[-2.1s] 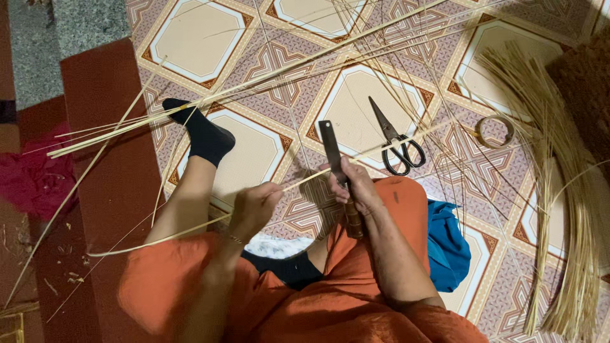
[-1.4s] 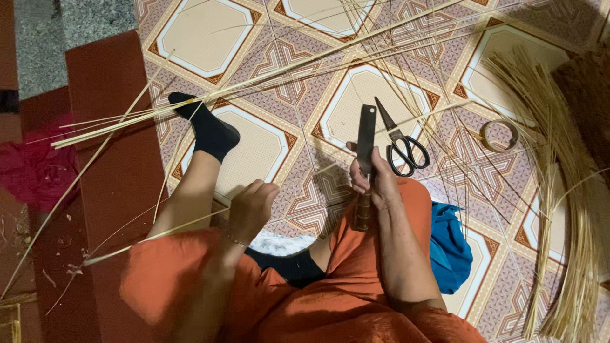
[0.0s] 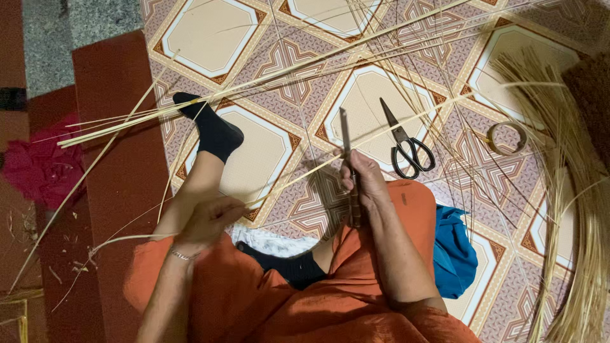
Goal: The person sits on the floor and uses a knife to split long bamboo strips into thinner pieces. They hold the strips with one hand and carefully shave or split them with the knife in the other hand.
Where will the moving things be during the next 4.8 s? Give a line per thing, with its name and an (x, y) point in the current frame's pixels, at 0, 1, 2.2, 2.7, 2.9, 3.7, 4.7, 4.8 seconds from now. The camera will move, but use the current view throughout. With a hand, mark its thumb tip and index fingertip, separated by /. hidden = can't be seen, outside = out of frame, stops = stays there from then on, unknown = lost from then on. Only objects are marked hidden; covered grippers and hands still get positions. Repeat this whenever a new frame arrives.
knife with wooden handle: (350, 168) (327, 189) (338, 182) (349, 176) (352, 173) (356, 177) (352, 187) (339, 190)
thin bamboo strip: (319, 167) (269, 197) (241, 207) (208, 223) (183, 230) (158, 238) (246, 196) (237, 203)
left hand: (243, 211)/(248, 213) (302, 185)/(301, 186) (287, 197)/(286, 193) (277, 191)/(276, 191) (262, 198)/(260, 199) (248, 177)/(250, 177) (268, 187)/(268, 189) (282, 185)/(283, 188)
right hand: (352, 153)/(336, 155) (324, 178)/(324, 181) (334, 165)/(334, 173) (349, 160)/(346, 166) (353, 158)/(351, 165) (358, 172)/(339, 158) (353, 167)/(346, 160) (336, 177)/(329, 167)

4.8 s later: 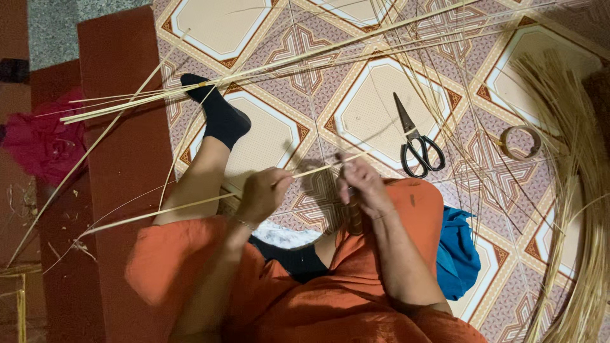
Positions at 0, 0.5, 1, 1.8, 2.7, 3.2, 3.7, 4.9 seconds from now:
knife with wooden handle: (348, 183) (339, 179) (340, 174) (346, 171) (340, 175) (346, 172) (381, 157) (346, 160)
thin bamboo strip: (243, 191) (260, 190) (248, 193) (214, 204) (211, 209) (200, 212) (167, 220) (471, 106)
left hand: (289, 175)/(291, 178) (299, 177)/(302, 178) (281, 186)/(281, 185) (265, 196)/(265, 187) (289, 188)/(283, 193) (262, 196)/(260, 198) (207, 193)/(214, 186) (480, 137)/(481, 136)
right hand: (345, 170)/(339, 159) (339, 169)/(340, 172) (342, 167)/(342, 168) (345, 164)/(348, 165) (340, 173)/(344, 171) (345, 166)/(350, 166) (383, 144)/(380, 147) (334, 158)/(338, 146)

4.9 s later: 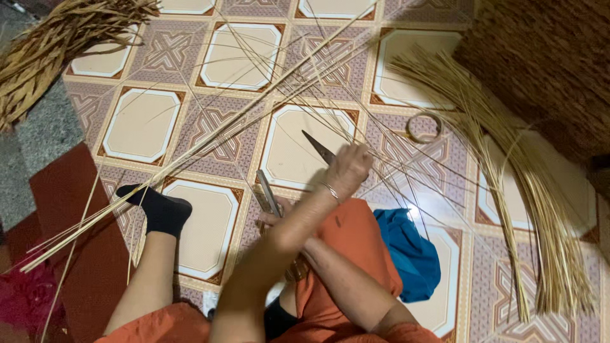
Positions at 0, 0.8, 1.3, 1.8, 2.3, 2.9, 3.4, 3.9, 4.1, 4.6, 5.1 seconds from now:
knife with wooden handle: (277, 214) (279, 210) (283, 218) (281, 222) (282, 221) (293, 208) (289, 214) (299, 205) (304, 202) (310, 194) (314, 192)
thin bamboo strip: (145, 195) (145, 195) (145, 195) (143, 201) (119, 204) (53, 300) (146, 247) (141, 243) (101, 272) (123, 276) (127, 274)
left hand: (367, 162)/(367, 161) (356, 198)/(368, 188) (175, 202)/(165, 194) (136, 212)/(138, 213) (119, 202)/(118, 200) (81, 273)/(77, 283) (195, 206)/(182, 194) (191, 213)/(188, 209) (160, 247)/(159, 251) (147, 273)/(145, 270) (153, 269)/(152, 267)
right hand: (263, 217)/(267, 204) (274, 205)/(278, 195) (276, 192)/(274, 187) (271, 197)/(270, 211) (267, 199)/(268, 191) (298, 178)/(279, 189) (286, 188)/(276, 188) (295, 181)/(289, 184) (306, 175)/(294, 176) (311, 177)/(296, 172) (306, 179)/(308, 171)

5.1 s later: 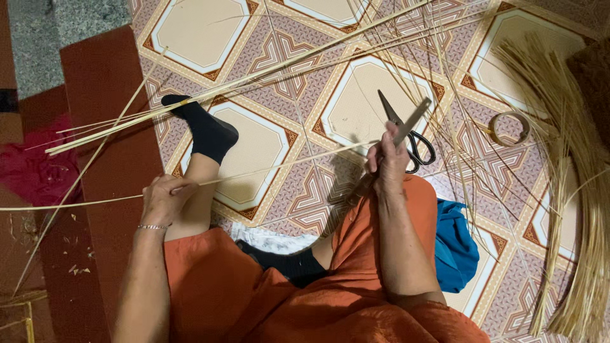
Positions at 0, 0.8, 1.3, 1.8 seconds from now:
knife with wooden handle: (389, 150) (367, 169) (370, 202) (374, 218)
thin bamboo strip: (176, 190) (170, 225) (164, 224) (179, 212)
left hand: (195, 189)/(193, 186) (321, 175)/(322, 161) (333, 178)/(333, 174) (348, 186)/(345, 184)
right hand: (387, 134)/(386, 124) (355, 160)/(344, 158) (386, 181)/(359, 158) (394, 198)/(354, 182)

